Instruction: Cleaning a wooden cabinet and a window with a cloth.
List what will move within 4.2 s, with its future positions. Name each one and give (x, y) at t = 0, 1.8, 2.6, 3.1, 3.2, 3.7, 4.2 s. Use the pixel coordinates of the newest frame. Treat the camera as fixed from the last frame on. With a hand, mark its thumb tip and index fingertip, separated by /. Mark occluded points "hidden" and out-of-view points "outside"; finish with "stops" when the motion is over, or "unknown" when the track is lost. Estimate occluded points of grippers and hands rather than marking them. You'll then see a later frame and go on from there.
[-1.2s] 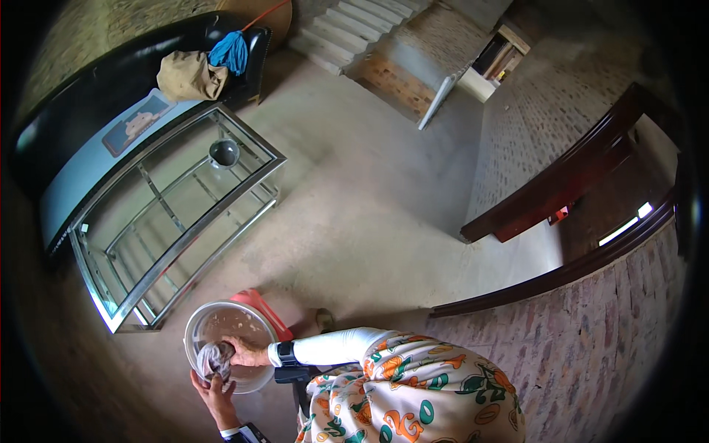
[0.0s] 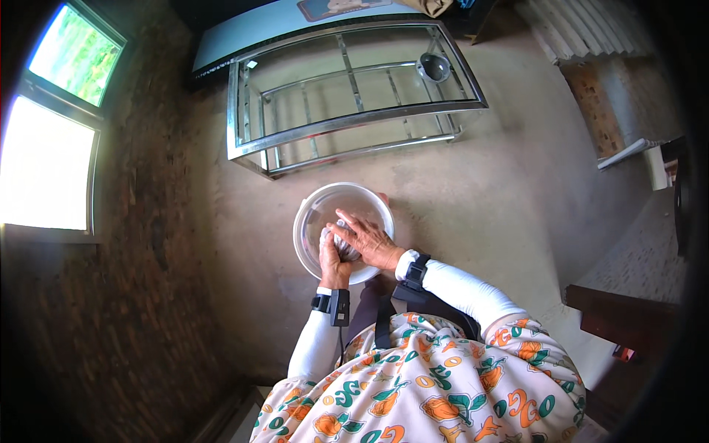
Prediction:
grey and orange cloth: (342, 240) (347, 240) (293, 239) (329, 278) (322, 278) (305, 298) (287, 315)
white plastic bucket: (343, 233) (343, 233) (343, 233) (343, 233) (343, 233) (338, 238) (357, 236)
left hand: (331, 230)/(334, 225) (347, 227)/(340, 225) (285, 221)/(282, 218) (333, 285)/(329, 260) (327, 284)/(319, 261) (311, 302)/(316, 277) (296, 318)/(295, 308)
right hand: (358, 247)/(330, 226) (349, 267)/(336, 235) (358, 236)/(349, 230) (347, 247)/(340, 244) (341, 255)/(334, 253) (315, 278)/(313, 274) (383, 249)/(389, 243)

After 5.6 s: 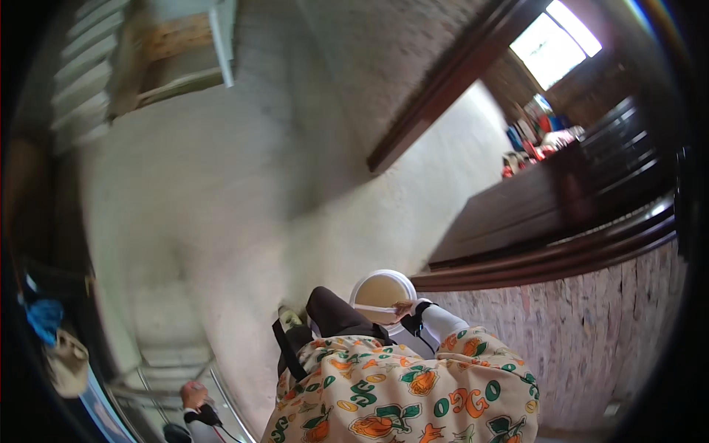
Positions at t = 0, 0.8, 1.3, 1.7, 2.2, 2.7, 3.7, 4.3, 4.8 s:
grey and orange cloth: hidden (151, 283) (151, 302) (253, 223) (422, 214) (483, 232) (506, 127) (508, 96) (519, 88)
white plastic bucket: (383, 299) (372, 281) (375, 246) (383, 234) (408, 231) (408, 231) hidden hidden hidden
left hand: (203, 390)/(201, 387) (152, 254)/(144, 257) (155, 274)/(149, 275) (257, 223)/(254, 214) (436, 199)/(442, 189) (482, 223)/(475, 213) (503, 121)/(501, 121) (518, 85)/(517, 86) (515, 79)/(514, 76)
right hand: (396, 318)/(399, 318) (376, 306)/(377, 303) (378, 273)/(377, 271) (366, 269)/(362, 265) (424, 225)/(411, 215) (491, 246)/(494, 239) (512, 129)/(512, 129) (500, 106)/(496, 105) (522, 96)/(522, 98)

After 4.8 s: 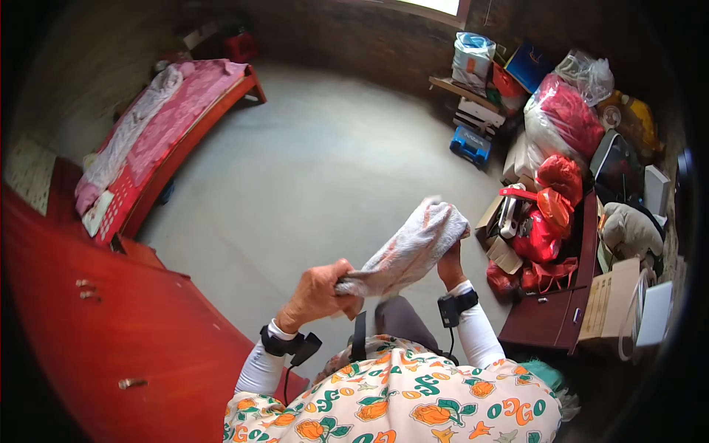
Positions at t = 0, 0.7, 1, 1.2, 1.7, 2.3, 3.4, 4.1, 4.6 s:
grey and orange cloth: (408, 250) (341, 96) (371, 33) (385, 12) (398, 1) outside outside outside outside
left hand: (360, 295)/(350, 278) (304, 72)/(311, 82) (343, 43)/(333, 38) (347, 11)/(340, 5) outside outside outside outside outside
right hand: (434, 236)/(441, 212) (379, 92)/(374, 102) (404, 33)/(400, 35) (413, 22)/(424, 17) (421, 7)/(426, 4) outside outside outside outside

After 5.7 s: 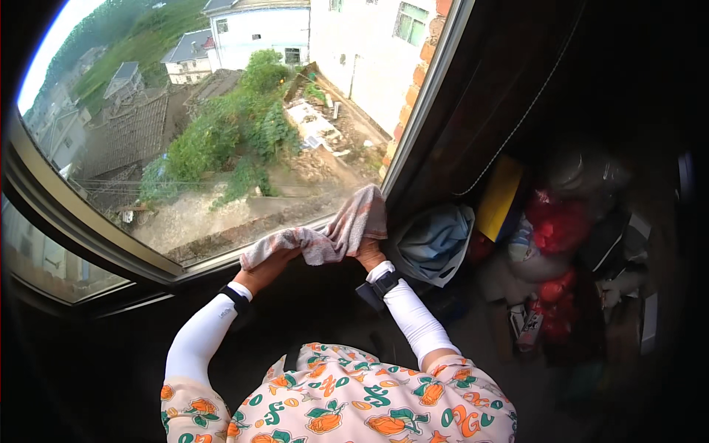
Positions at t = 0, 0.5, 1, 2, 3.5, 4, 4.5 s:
grey and orange cloth: (321, 238) (264, 99) (268, 241) (330, 118) (128, 226) (40, 133) hidden
left hand: (292, 252)/(309, 242) (226, 147)/(208, 107) (215, 267)/(218, 246) (278, 161)/(275, 112) (130, 252)/(105, 223) (41, 171)/(21, 155) unknown
right hand: (355, 225)/(362, 201) (414, 126)/(388, 92) (337, 207)/(331, 201) (464, 101)/(445, 83) (126, 200)/(108, 175) (66, 72)/(55, 52) unknown

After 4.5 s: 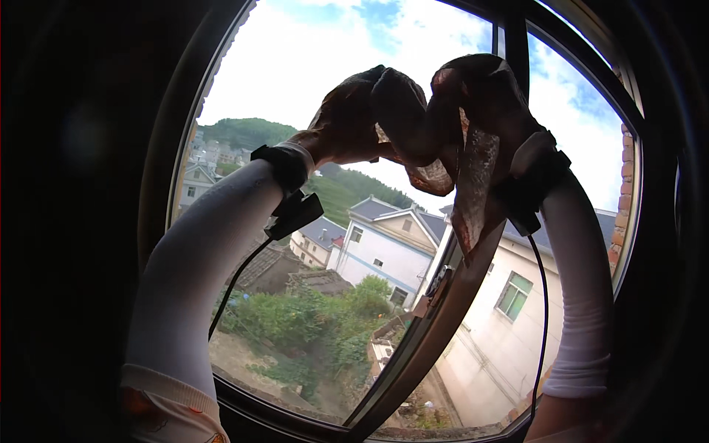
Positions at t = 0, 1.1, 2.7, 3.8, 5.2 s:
grey and orange cloth: (427, 124) (331, 72) (270, 94) (296, 217) (298, 411)
left hand: (413, 149)/(407, 98) (265, 117)/(272, 67) (211, 140)/(207, 106) (287, 234)/(299, 186) (271, 410)/(281, 405)
right hand: (465, 81)/(453, 75) (419, 47)/(431, 27) (266, 75)/(262, 51) (324, 213)/(327, 171) (316, 423)/(313, 413)

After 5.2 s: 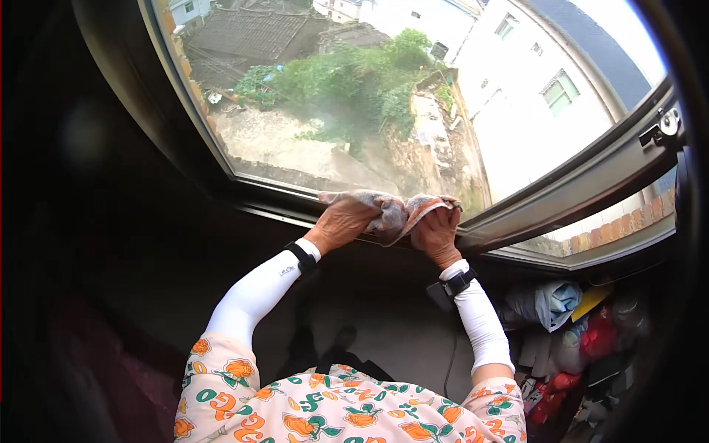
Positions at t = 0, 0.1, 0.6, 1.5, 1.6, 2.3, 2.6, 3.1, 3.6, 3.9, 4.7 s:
grey and orange cloth: (393, 214) (379, 215) (280, 212) (358, 251) (354, 250) (313, 243) (289, 247) (277, 244) (283, 246) (282, 246) (293, 241)
sliding glass window sash: (404, 72) (404, 72) (404, 72) (404, 72) (404, 72) (404, 72) (404, 72) (479, 46) (512, 65) (596, 104) (622, 174)
left hand: (364, 220)/(374, 210) (346, 225)/(357, 212) (251, 215)/(236, 193) (360, 257)/(358, 235) (357, 257)/(355, 236) (322, 256)/(316, 236) (301, 260)/(282, 238) (297, 253)/(278, 235) (294, 248)/(269, 233) (297, 249)/(271, 233) (308, 259)/(292, 229)
right hand: (414, 225)/(410, 214) (405, 225)/(397, 213) (295, 230)/(279, 213) (631, 135)/(638, 125) (638, 126)/(644, 116) (554, 179)/(584, 184) (488, 237)/(483, 208) (294, 37)/(285, 29) (356, 54)/(357, 51) (465, 107)/(458, 95) (320, 279)/(315, 254)

